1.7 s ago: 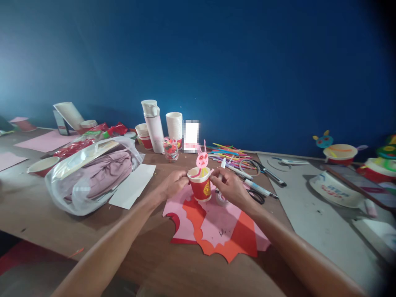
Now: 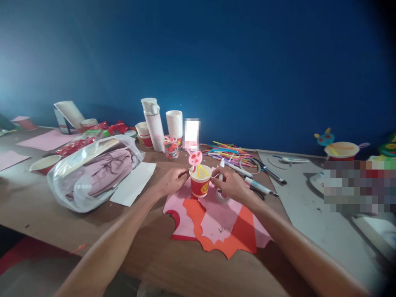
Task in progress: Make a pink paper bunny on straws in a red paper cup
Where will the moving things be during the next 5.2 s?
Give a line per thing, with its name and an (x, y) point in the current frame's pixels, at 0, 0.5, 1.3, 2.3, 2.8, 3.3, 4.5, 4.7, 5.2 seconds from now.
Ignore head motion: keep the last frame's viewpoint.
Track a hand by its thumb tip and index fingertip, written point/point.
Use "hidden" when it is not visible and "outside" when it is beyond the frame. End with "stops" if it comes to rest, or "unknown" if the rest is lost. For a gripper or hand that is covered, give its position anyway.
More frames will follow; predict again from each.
red paper cup with pink bunny: (200, 181) (199, 182) (198, 183) (197, 184) (197, 184) (198, 184) (183, 170) (177, 166) (176, 165)
white marker: (221, 173) (221, 173) (218, 178) (216, 184) (216, 185) (216, 184) (224, 172) stops
left hand: (189, 174)/(188, 182) (188, 175)/(185, 184) (187, 183)/(192, 168) (188, 175)/(189, 177) (189, 174)/(192, 175) (191, 175)/(193, 177) (185, 173)/(182, 160) (179, 170)/(175, 157) (179, 173)/(174, 155)
right hand: (212, 178)/(212, 179) (211, 178)/(212, 179) (211, 187)/(212, 189) (209, 187)/(208, 191) (208, 187)/(208, 191) (209, 188)/(209, 192) (214, 179)/(212, 173) (213, 179)/(212, 174) (215, 178)/(213, 176)

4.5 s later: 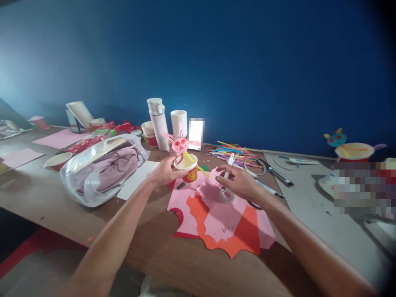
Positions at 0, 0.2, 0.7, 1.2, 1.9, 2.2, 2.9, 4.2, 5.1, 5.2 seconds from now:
red paper cup with pink bunny: (187, 168) (181, 164) stops
white marker: (228, 171) (227, 171) (227, 173) (241, 166) (245, 203) (246, 214) (243, 211) (239, 212) (252, 204) (261, 196)
clear tape roll: (226, 195) (226, 195) (226, 195) (226, 195) (227, 194) (227, 193) (178, 172) (168, 185) stops
left hand: (189, 171)/(186, 159) (183, 168)/(179, 156) (183, 171)/(178, 154) (155, 153)/(156, 152) (231, 203)/(228, 185) (235, 204)/(232, 185) (180, 178)/(176, 158) (168, 192)/(173, 179) (202, 201)/(207, 205) (205, 211)/(208, 208)
right hand: (218, 178)/(216, 172) (217, 178)/(216, 173) (219, 177)/(217, 175) (234, 174)/(228, 171) (241, 215)/(240, 194) (240, 214)/(239, 209) (236, 210)/(233, 204) (236, 211)/(228, 204) (241, 201)/(239, 197) (250, 195)/(247, 188)

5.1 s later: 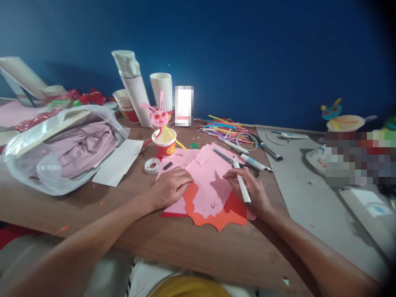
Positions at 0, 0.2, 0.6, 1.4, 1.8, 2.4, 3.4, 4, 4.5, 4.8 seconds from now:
white marker: (241, 181) (252, 172) (249, 165) (241, 172) stops
orange paper sheet: (217, 219) (217, 219) (217, 219) (217, 219) (217, 219) (213, 218) (196, 198) (184, 208) (157, 202) (181, 194)
small pink paper scrap: hidden hidden hidden hidden hidden hidden hidden (180, 181) (155, 173) (174, 167)
left hand: (189, 182)/(195, 185) (193, 191)/(196, 187) (200, 208)/(199, 197) (184, 180)/(180, 176) (182, 178)/(179, 178) (183, 179)/(176, 179) (177, 162)/(167, 166) (157, 190)/(155, 179) (131, 195)/(136, 180) unknown
right hand: (231, 179)/(229, 175) (240, 172)/(238, 165) (244, 168)/(242, 158) (239, 177)/(233, 163) (230, 180)/(231, 164) (234, 178)/(229, 165) stops

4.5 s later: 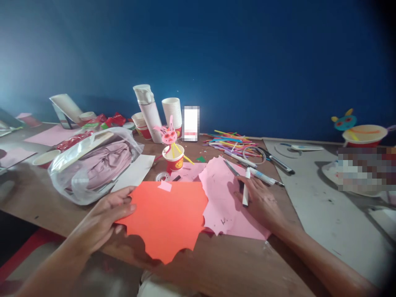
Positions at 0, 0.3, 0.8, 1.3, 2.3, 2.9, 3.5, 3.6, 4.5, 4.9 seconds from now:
white marker: (246, 188) (246, 188) (249, 173) (254, 174) (227, 171) (202, 154) (214, 150) (224, 169) (226, 211) (225, 210)
orange paper sheet: (166, 214) (188, 208) (219, 198) (219, 203) (223, 213) (220, 211) stops
small green paper scrap: (201, 160) (201, 160) (201, 160) (201, 160) (201, 160) hidden hidden hidden (215, 213) (214, 213)
small pink paper scrap: (165, 186) (182, 181) (206, 173) (204, 182) (211, 187) stops
right hand: (244, 191)/(238, 179) (245, 193)/(238, 179) (250, 198)/(239, 177) (252, 192)/(244, 175) (223, 171)/(220, 169) (202, 159)/(196, 154) (210, 156)/(206, 150) (216, 173)/(214, 163) (225, 210)/(216, 207) (225, 209)/(216, 207)

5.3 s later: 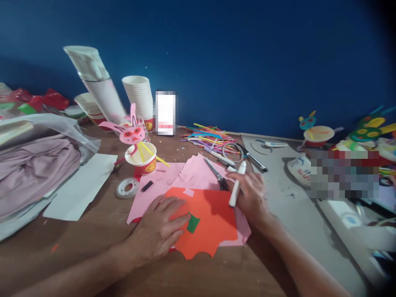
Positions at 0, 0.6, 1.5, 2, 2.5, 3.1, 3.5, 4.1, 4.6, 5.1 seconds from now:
white marker: (238, 184) (249, 175) (230, 215) (221, 225) (235, 211) (224, 208) (223, 208) (222, 209) (217, 219) (204, 234)
orange paper sheet: (199, 219) (199, 219) (199, 219) (199, 219) (199, 219) (199, 219) (199, 219) (199, 219) (199, 219) (187, 223)
white glue stick: (238, 173) (235, 170) (206, 209) (195, 225) (184, 220) (187, 223) (193, 225) (191, 225) (169, 206) (130, 190)
left hand: (180, 228)/(190, 219) (179, 230)/(188, 218) (179, 226)/(184, 213) (185, 234)/(185, 213) (175, 219)/(175, 211) (186, 224)/(189, 212) (193, 227)/(197, 215) (192, 226)/(196, 215) (167, 201)/(166, 189) (126, 183)/(124, 168)
right hand: (231, 183)/(227, 179) (236, 177)/(237, 170) (213, 216)/(213, 202) (205, 228)/(205, 217) (218, 206)/(216, 195) (208, 208)/(207, 197) (208, 207)/(206, 196) (209, 207)/(206, 197) (206, 215)/(201, 208) (198, 236)/(189, 229)

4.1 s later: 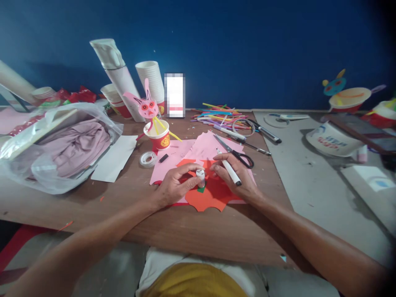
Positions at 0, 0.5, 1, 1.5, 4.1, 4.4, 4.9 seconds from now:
white marker: (230, 169) (225, 177) (213, 190) (211, 187) (221, 163) stops
orange paper sheet: (209, 188) (209, 188) (199, 183) (199, 184) (207, 181) stops
small green paper scrap: (201, 189) (201, 189) (200, 186) (202, 182) (206, 174) stops
white glue stick: (200, 177) (181, 163) (150, 149) (148, 151) (178, 172) stops
left hand: (201, 178)/(205, 172) (179, 159)/(178, 152) (146, 143)/(143, 134) (145, 145)/(144, 136) (178, 172)/(181, 162) (176, 172)/(181, 162) (175, 175)/(181, 167)
right hand: (216, 168)/(214, 161) (214, 174)/(210, 169) (208, 192)/(200, 186) (209, 186)/(199, 180) (218, 170)/(207, 162) stops

